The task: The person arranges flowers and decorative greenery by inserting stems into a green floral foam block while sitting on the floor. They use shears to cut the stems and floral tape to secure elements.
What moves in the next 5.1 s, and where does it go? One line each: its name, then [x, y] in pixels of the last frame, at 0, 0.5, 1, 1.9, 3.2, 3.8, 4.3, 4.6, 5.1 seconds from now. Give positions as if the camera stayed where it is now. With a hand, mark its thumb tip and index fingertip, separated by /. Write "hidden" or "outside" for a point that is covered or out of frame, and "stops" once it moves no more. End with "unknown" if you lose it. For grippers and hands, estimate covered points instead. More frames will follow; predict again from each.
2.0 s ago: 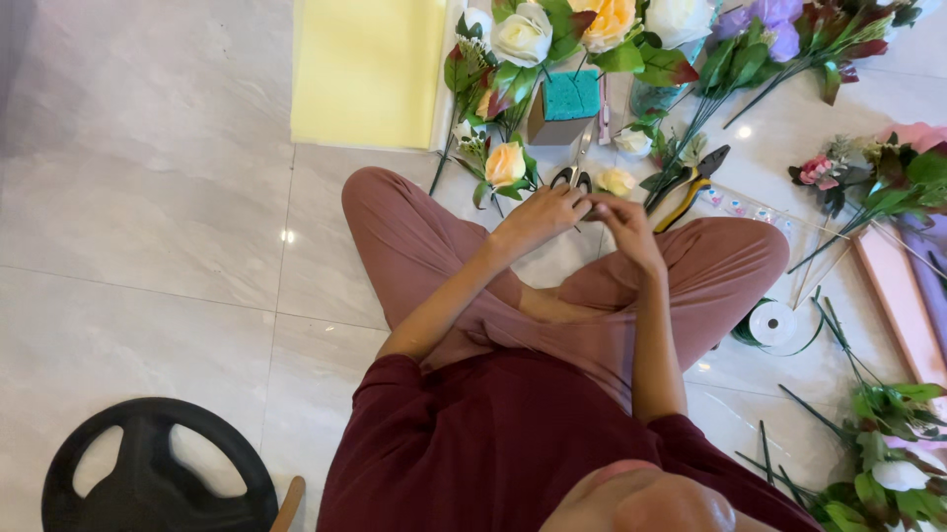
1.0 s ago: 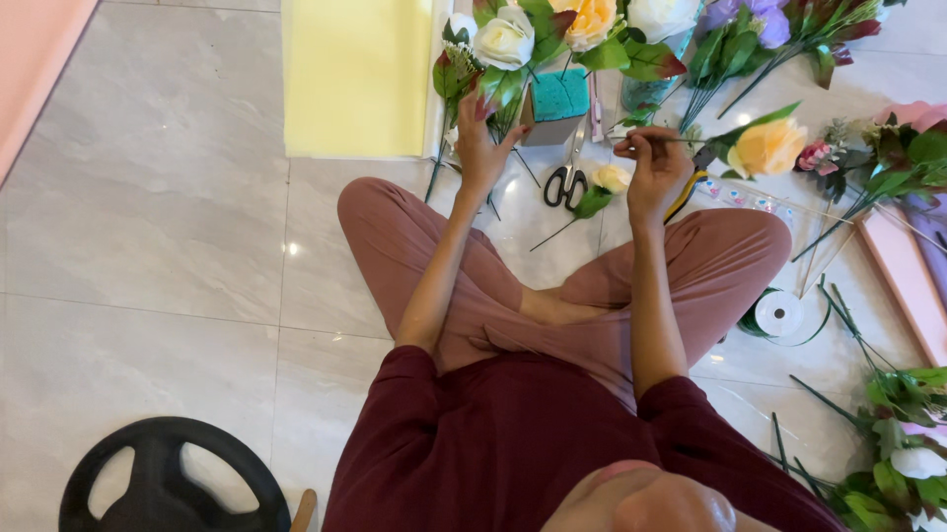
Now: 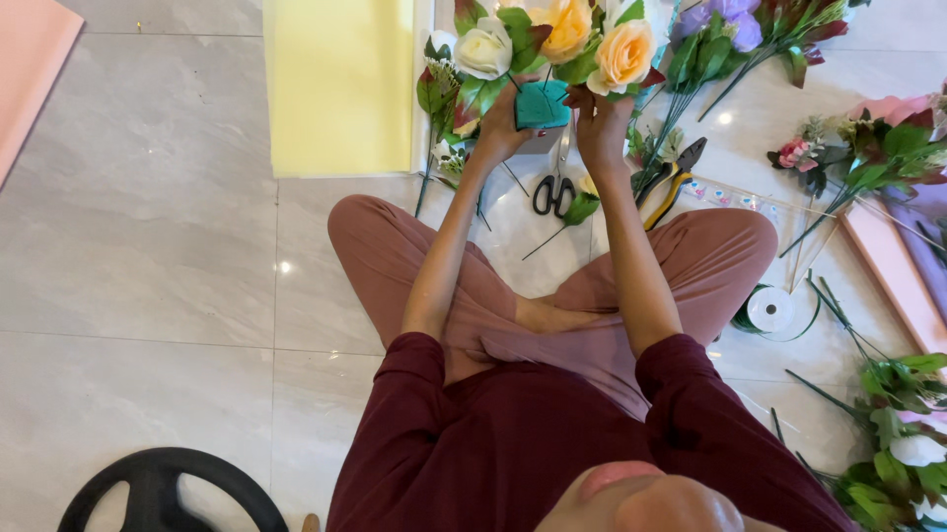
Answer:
large peach rose: [624, 55] [612, 49] [608, 50] [596, 64] [592, 94] [596, 93] [577, 86] stops
right hand: [583, 83]/[565, 85] [577, 81]/[559, 97] [576, 88]/[556, 97] [545, 94]/[557, 104] [561, 88]/[562, 93] [565, 89]/[556, 92] [547, 81]/[566, 88] [569, 97]/[585, 126] [565, 87]/[566, 98]

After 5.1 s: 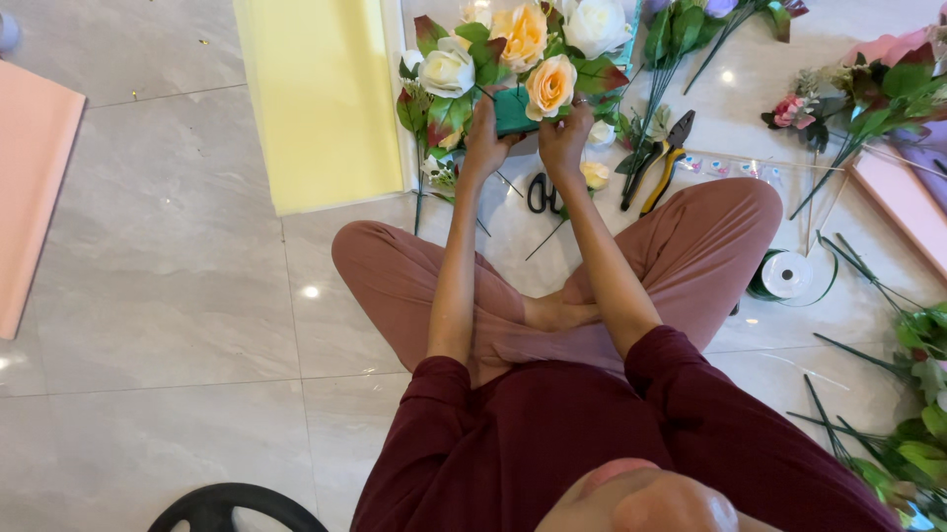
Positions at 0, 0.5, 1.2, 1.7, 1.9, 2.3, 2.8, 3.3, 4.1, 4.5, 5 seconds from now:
large peach rose: [550, 86] [551, 93] [568, 94] stops
small peach rosebud with leaves: [595, 176] [595, 176] [595, 176] [597, 181] [582, 162] [607, 139] [614, 158] [586, 149] [559, 146] [565, 158] [574, 174]
white rose head: [601, 134] [601, 134] [601, 134] [601, 134] [601, 134] [601, 134] [601, 134] [601, 134] [601, 134] [601, 134] [633, 128]
red-tipped green leaf sprig: hidden hidden hidden hidden hidden hidden hidden hidden hidden [599, 121] [620, 116]
left hand: [544, 126]/[517, 70] [552, 125]/[528, 65] [577, 124]/[545, 60] [514, 166]/[467, 155] [556, 215]/[554, 196] [568, 219]/[575, 227] [573, 212]/[591, 239] [556, 223]/[582, 223] [543, 215]/[557, 211] [562, 228]/[566, 219] [557, 218]/[564, 213]
right hand: [543, 95]/[545, 106] [541, 96]/[543, 92] [548, 95]/[560, 74] [556, 211]/[580, 241] [560, 214]/[571, 217] [569, 194]/[565, 203] [579, 195]/[578, 196] [565, 196]/[575, 207] [580, 153]/[585, 135] [606, 118]/[601, 102] [631, 114]/[640, 118]

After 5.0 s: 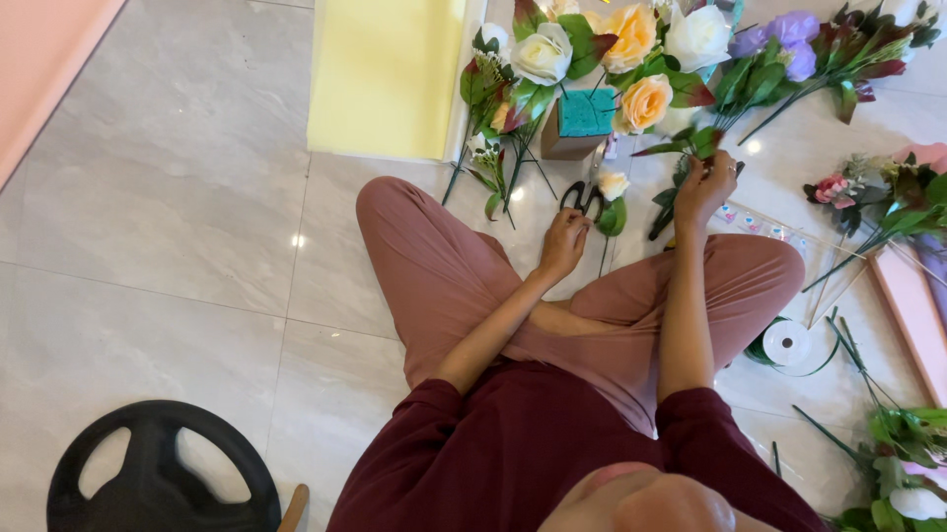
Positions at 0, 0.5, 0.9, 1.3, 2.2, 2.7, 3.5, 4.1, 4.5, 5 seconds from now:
white rose head: [691, 160] [606, 172] [637, 172] [639, 183] [654, 155] [653, 162] [647, 198] [657, 233] [609, 265] [603, 252]
red-tipped green leaf sprig: [685, 143] [613, 203] [625, 207] [635, 213] [654, 172] [673, 156] [613, 201] [603, 198] [642, 205] [661, 201]
thin dark green flower stem: hidden [599, 235] [605, 249] [620, 256] [591, 228] [578, 203] [562, 212] [551, 215] [587, 224] [591, 213]
left hand: [596, 224]/[604, 221] [598, 229]/[602, 222] [604, 229]/[605, 227] [638, 244]/[637, 250] [594, 224]/[613, 224] [580, 214]/[593, 200] [594, 230]/[590, 226] [587, 235]/[581, 227] [624, 243]/[617, 233] [588, 228]/[612, 202]
right hand: [696, 144]/[704, 151] [598, 217]/[603, 217] [609, 222]/[613, 226] [627, 231]/[639, 226] [654, 169]/[679, 140] [656, 170]/[673, 137] [670, 222]/[678, 207] [692, 243]/[676, 223] [619, 244]/[625, 224] [626, 229]/[633, 226]

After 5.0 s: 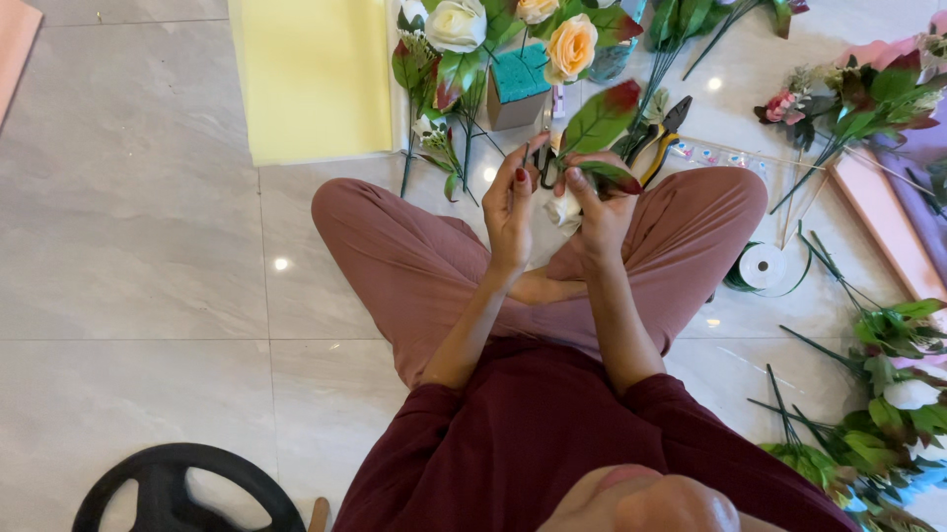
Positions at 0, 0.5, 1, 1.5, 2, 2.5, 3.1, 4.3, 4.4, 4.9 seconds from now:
white rose head: [564, 208] [563, 213] [571, 217] [572, 219] [573, 219] [577, 223] [576, 227] [558, 215] [556, 214] [549, 214]
red-tipped green leaf sprig: [596, 140] [587, 142] [588, 146] [590, 149] [588, 147] [579, 148] [569, 154] [559, 171] stops
thin dark green flower stem: [524, 163] [542, 184] [544, 185] [545, 186] [544, 185] [545, 186] [543, 189] [526, 196] stops
left hand: [523, 179]/[543, 147] [535, 191]/[557, 180] [535, 190]/[553, 182] [539, 189]/[556, 184] [540, 190]/[555, 183] [534, 191]/[550, 193] [538, 194]/[549, 198] [523, 204]/[547, 197] stops
right hand: [569, 175]/[575, 171] [560, 174]/[576, 174] [565, 181]/[577, 184] [570, 180]/[583, 182] [567, 182]/[581, 182] [561, 190]/[576, 190] [556, 188]/[562, 185] [554, 184]/[555, 183] [552, 182]/[552, 182] [549, 184]/[545, 185]

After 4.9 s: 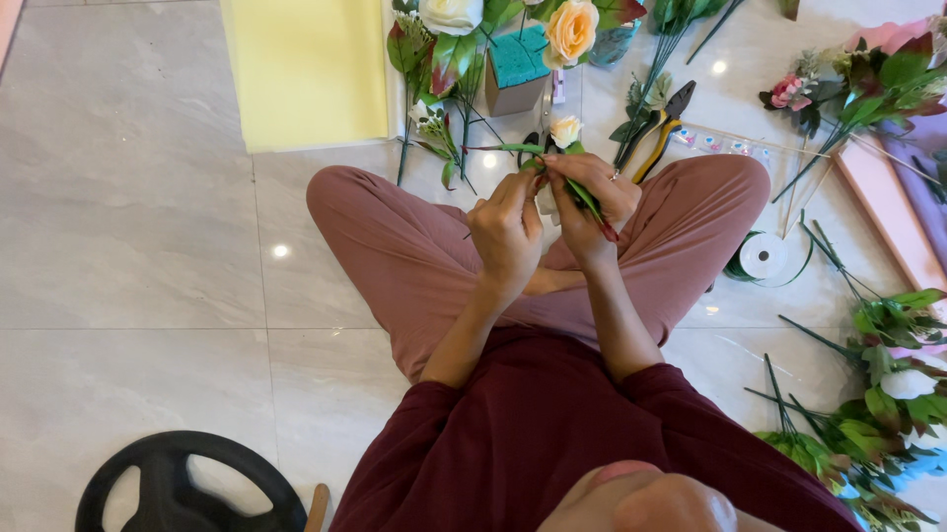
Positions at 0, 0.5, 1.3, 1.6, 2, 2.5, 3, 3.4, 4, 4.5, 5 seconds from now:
white rose head: [549, 202] [553, 201] [556, 204] [558, 205] [556, 201] [606, 168] [599, 143] [624, 120] [631, 132] [631, 126] [618, 116]
red-tipped green leaf sprig: [555, 163] [565, 143] [554, 145] [556, 145] [554, 139] [517, 128] [528, 128] [524, 128] [534, 135] [573, 147] [570, 117]
thin dark green flower stem: [525, 183] [538, 176] [528, 172] [528, 168] [531, 165] [491, 165] [500, 172] [500, 169] [511, 175] [539, 181] [532, 144]
left hand: [526, 188]/[543, 187] [537, 182]/[551, 181] [528, 180]/[539, 182] [530, 173]/[537, 170] [531, 173]/[536, 156] [508, 159]/[514, 174] [515, 159]/[522, 177] [511, 162]/[518, 180] [523, 172]/[520, 203] [556, 177]/[560, 196] [537, 144]/[546, 136]
right hand: [549, 171]/[546, 172] [551, 171]/[561, 164] [539, 180]/[537, 183] [542, 180]/[539, 176] [538, 173]/[537, 171] [652, 131]/[629, 109] [633, 143]/[608, 128] [630, 138]/[632, 103] [614, 154]/[643, 129] [638, 135]/[629, 108] [594, 141]/[605, 102]

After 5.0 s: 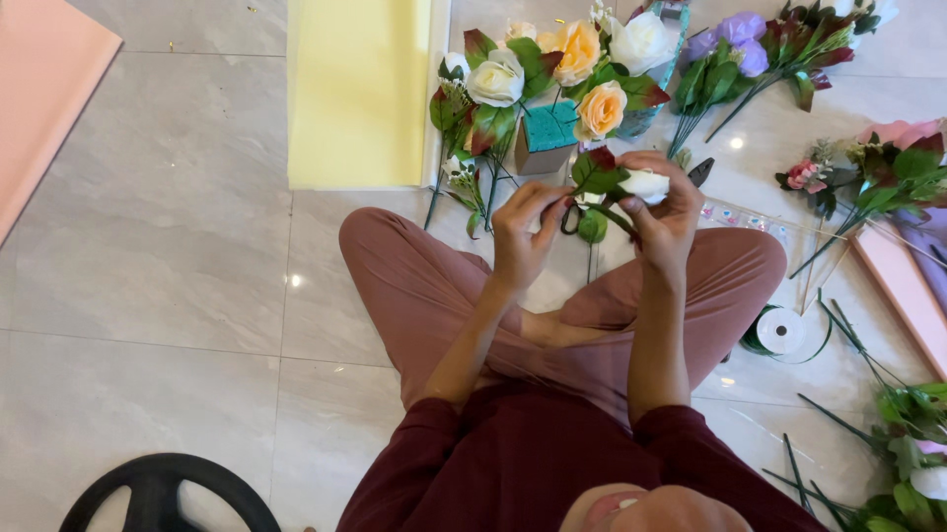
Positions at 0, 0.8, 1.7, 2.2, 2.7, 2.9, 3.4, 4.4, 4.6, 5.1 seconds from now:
white rose head: [642, 186] [635, 155] [640, 151] [648, 162] [648, 171] [645, 178] [624, 186] [594, 82] [623, 64] [623, 135]
red-tipped green leaf sprig: [598, 183] [593, 152] [605, 157] [619, 169] [620, 179] [609, 181] [587, 186] [596, 126] [618, 104] [613, 176]
thin dark green flower stem: [561, 204] [558, 182] [566, 185] [574, 199] [572, 209] [569, 208] [562, 210] [558, 144] [570, 129] [556, 153]
left hand: [565, 204]/[575, 198] [553, 189]/[562, 189] [553, 190]/[564, 196] [564, 204]/[575, 207] [561, 213]/[571, 215] [559, 214]/[570, 214] [552, 214]/[562, 216] [530, 186]/[521, 160] [516, 167]/[499, 142] [560, 152]/[524, 117]
right hand: [619, 206]/[630, 173] [617, 178]/[613, 151] [612, 165]/[603, 163] [631, 175]/[610, 172] [625, 187]/[608, 187] [616, 200]/[616, 193] [597, 209]/[605, 199] [552, 168]/[548, 163] [565, 149]/[557, 145] [561, 149]/[550, 151]

